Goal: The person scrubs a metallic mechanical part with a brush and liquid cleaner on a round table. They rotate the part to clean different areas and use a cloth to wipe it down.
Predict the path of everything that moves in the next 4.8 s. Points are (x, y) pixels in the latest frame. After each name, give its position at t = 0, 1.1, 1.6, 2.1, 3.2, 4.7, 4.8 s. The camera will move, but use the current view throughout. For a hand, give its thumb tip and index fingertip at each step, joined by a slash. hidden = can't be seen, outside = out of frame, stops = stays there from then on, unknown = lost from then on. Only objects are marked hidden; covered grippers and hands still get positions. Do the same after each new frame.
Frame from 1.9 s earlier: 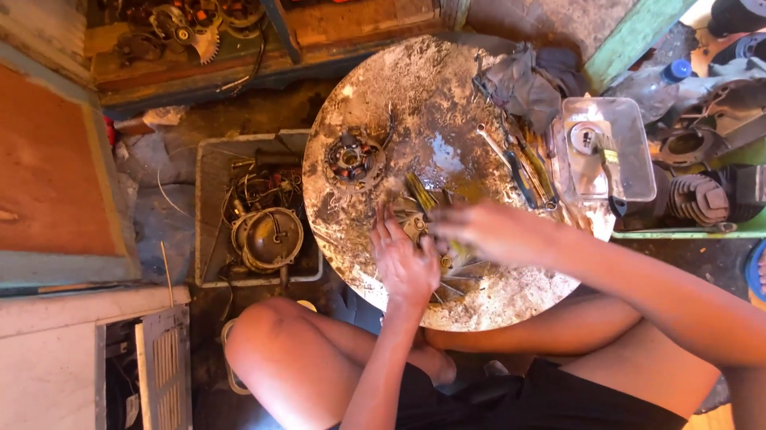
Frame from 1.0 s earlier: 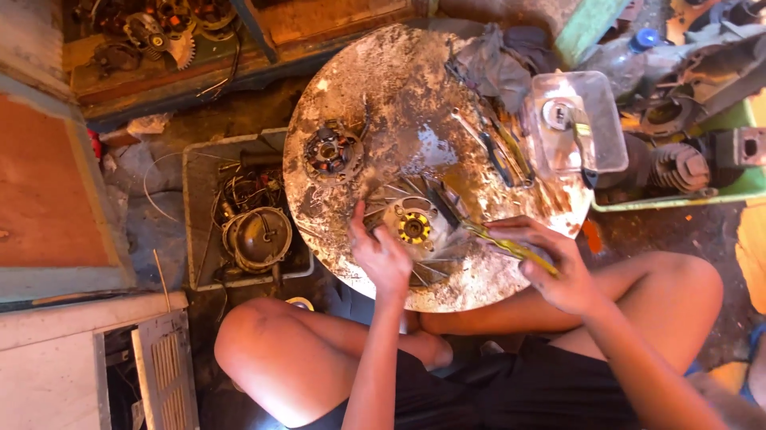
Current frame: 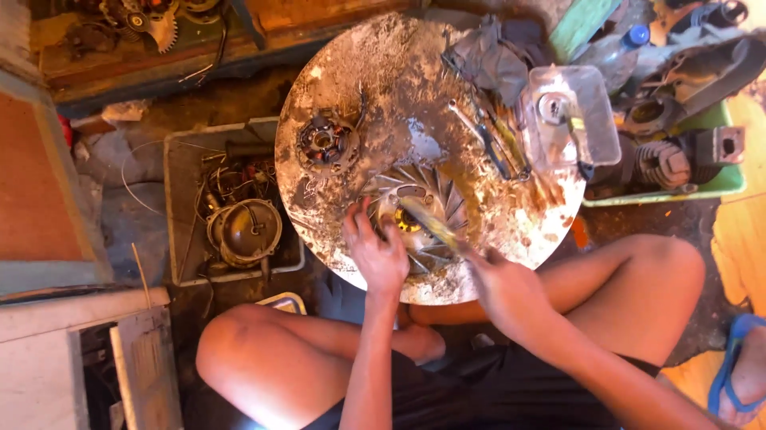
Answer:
yellow-handled wire brush: (445, 235) (446, 192) (431, 210) (426, 249) (385, 197) (448, 214) (419, 195)
left hand: (381, 220)/(369, 197) (394, 210)/(371, 194) (378, 215)/(370, 192) (367, 230)/(351, 203) (366, 236)/(353, 211) (371, 233)/(367, 221) (372, 234)/(367, 223)
right hand: (474, 273)/(463, 257) (460, 224)/(454, 215) (459, 233)/(450, 221) (455, 276)/(438, 262) (409, 225)/(392, 208) (466, 240)/(458, 223) (431, 218)/(424, 199)

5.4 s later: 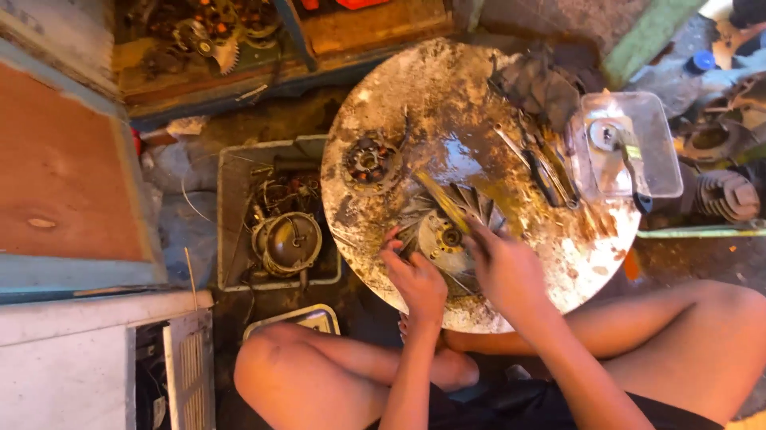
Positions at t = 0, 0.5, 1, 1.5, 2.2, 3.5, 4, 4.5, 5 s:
yellow-handled wire brush: (457, 219) (475, 235) (458, 283) (452, 270) (469, 212) (469, 218) (463, 263) (472, 250) (459, 228)
left hand: (407, 259)/(405, 247) (406, 254)/(403, 243) (397, 260)/(393, 247) (399, 260)/(378, 244) (413, 233)/(404, 222) (409, 236)/(403, 222) (410, 233)/(401, 219) (413, 234)/(404, 221) (436, 234)/(405, 221)
right hand: (468, 244)/(466, 226) (495, 270)/(490, 259) (484, 313)/(478, 294) (475, 297)/(461, 285) (482, 237)/(470, 221) (484, 247)/(472, 229) (493, 286)/(478, 281) (490, 277)/(482, 267) (478, 249)/(466, 236)

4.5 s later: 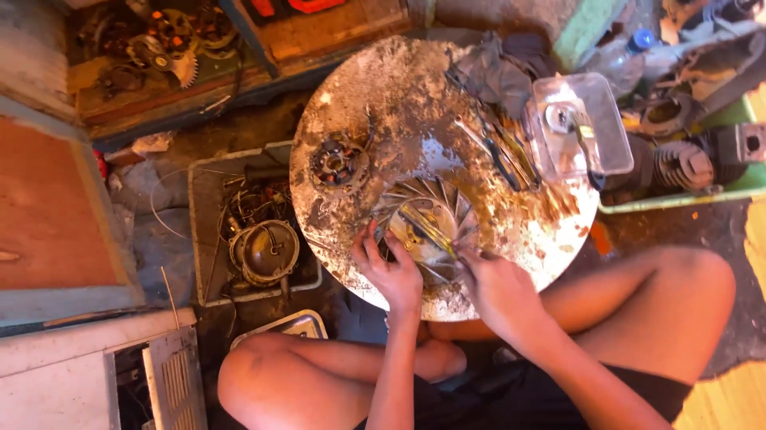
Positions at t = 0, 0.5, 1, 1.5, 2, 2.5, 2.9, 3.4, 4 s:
round finned metal flywheel: (424, 232) (424, 231) (422, 229) (424, 227) (424, 229) (423, 231) (418, 235) (423, 231) (441, 219)
yellow-handled wire brush: (444, 242) (430, 223) (426, 210) (510, 198) (477, 178) stops
left hand: (387, 232)/(377, 220) (410, 230)/(379, 221) (410, 231)/(377, 220) (410, 232)/(385, 214) (414, 228)/(382, 217) (412, 230)/(382, 219) (406, 226)/(382, 192) (420, 234)/(391, 185) (444, 237)/(410, 183)
right hand: (463, 268)/(456, 258) (450, 241)/(439, 229) (440, 237)/(436, 225) (524, 243)/(518, 208) (514, 232)/(517, 211) (550, 155)/(557, 127) (495, 141)/(501, 132) (480, 159)/(502, 149) (450, 227)/(449, 187)

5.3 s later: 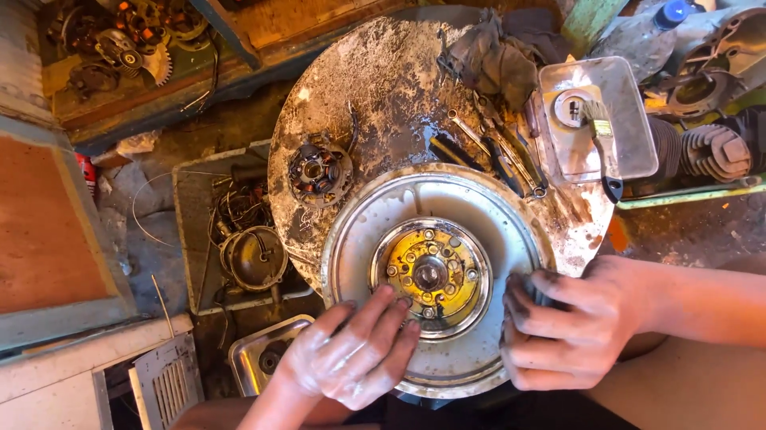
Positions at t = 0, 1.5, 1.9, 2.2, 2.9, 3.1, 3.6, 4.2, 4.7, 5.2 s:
round finned metal flywheel: (433, 277) (440, 270) (446, 268) (445, 264) (434, 244) (421, 248) (381, 243) (379, 238) stops
black-handled paintbrush: (604, 141) (604, 141) (604, 141) (604, 141) (604, 141) (604, 141) (604, 141) (604, 141) (616, 116) (480, 221)
left hand: (414, 344)/(415, 331) (421, 347)/(423, 332) (428, 343)/(429, 325) (430, 334)/(431, 320) (393, 290)/(402, 271) (430, 288)/(413, 269) (380, 241)/(384, 250) (351, 211)/(345, 217) (333, 205)/(336, 205) (315, 206)/(322, 199)
right hand: (513, 348)/(524, 335) (541, 329)/(538, 324) (544, 330)/(546, 317) (543, 320)/(544, 313) (482, 239)/(482, 226) (467, 251)/(453, 195) (637, 83)/(633, 60) (586, 164)/(621, 147) (619, 141)/(632, 125) (509, 231)/(485, 210)

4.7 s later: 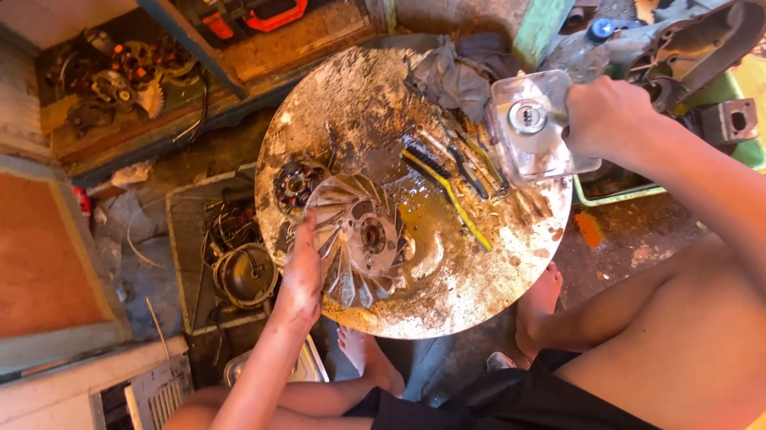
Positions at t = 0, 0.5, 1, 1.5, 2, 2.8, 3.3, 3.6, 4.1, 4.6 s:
black-handled paintbrush: (565, 119) (428, 205) (392, 264) (394, 294) (418, 265) (398, 212) (390, 235) (388, 237) (399, 219) (472, 156)
left hand: (310, 209)/(316, 212) (294, 212)/(303, 208) (290, 213)/(300, 207) (291, 214)/(295, 201) (295, 203)/(305, 193) (299, 190)/(312, 193) (278, 188)/(301, 184) (271, 187)/(283, 180) (271, 189)/(291, 176) (291, 192)/(306, 177)
right hand: (574, 142)/(585, 127) (462, 219)/(442, 203) (428, 286)/(415, 273) (428, 323)/(421, 315) (441, 271)/(433, 264) (413, 197)/(404, 189) (404, 231)/(391, 227) (410, 235)/(393, 234) (417, 228)/(399, 226) (475, 149)/(473, 151)

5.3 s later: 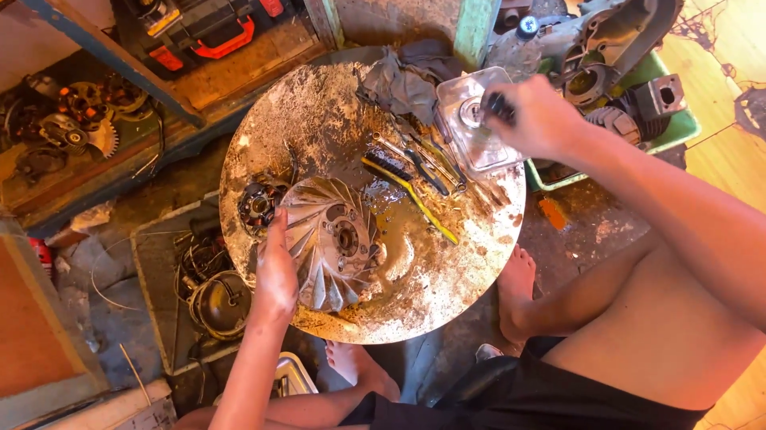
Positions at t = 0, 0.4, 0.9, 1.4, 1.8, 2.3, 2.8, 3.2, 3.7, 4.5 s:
black-handled paintbrush: (491, 110) (492, 95) (465, 111) (464, 113) (479, 97) (422, 126) (378, 182) (386, 170) (385, 171) (399, 192)
left hand: (274, 218)/(281, 208) (273, 219)/(281, 208) (270, 226)/(277, 209) (272, 223)/(278, 206) (267, 221)/(275, 207) (273, 213)/(280, 203) (283, 193)/(306, 217) (277, 193)/(290, 215) (275, 215)/(280, 212) (278, 215)/(295, 224)
right hand: (492, 121)/(489, 125) (497, 99)/(486, 98) (469, 115)/(456, 113) (462, 108)/(450, 113) (480, 104)/(480, 108) (421, 111)/(422, 119) (379, 186)/(368, 181) (390, 165)/(386, 167) (387, 170)/(381, 167) (398, 201)/(398, 205)

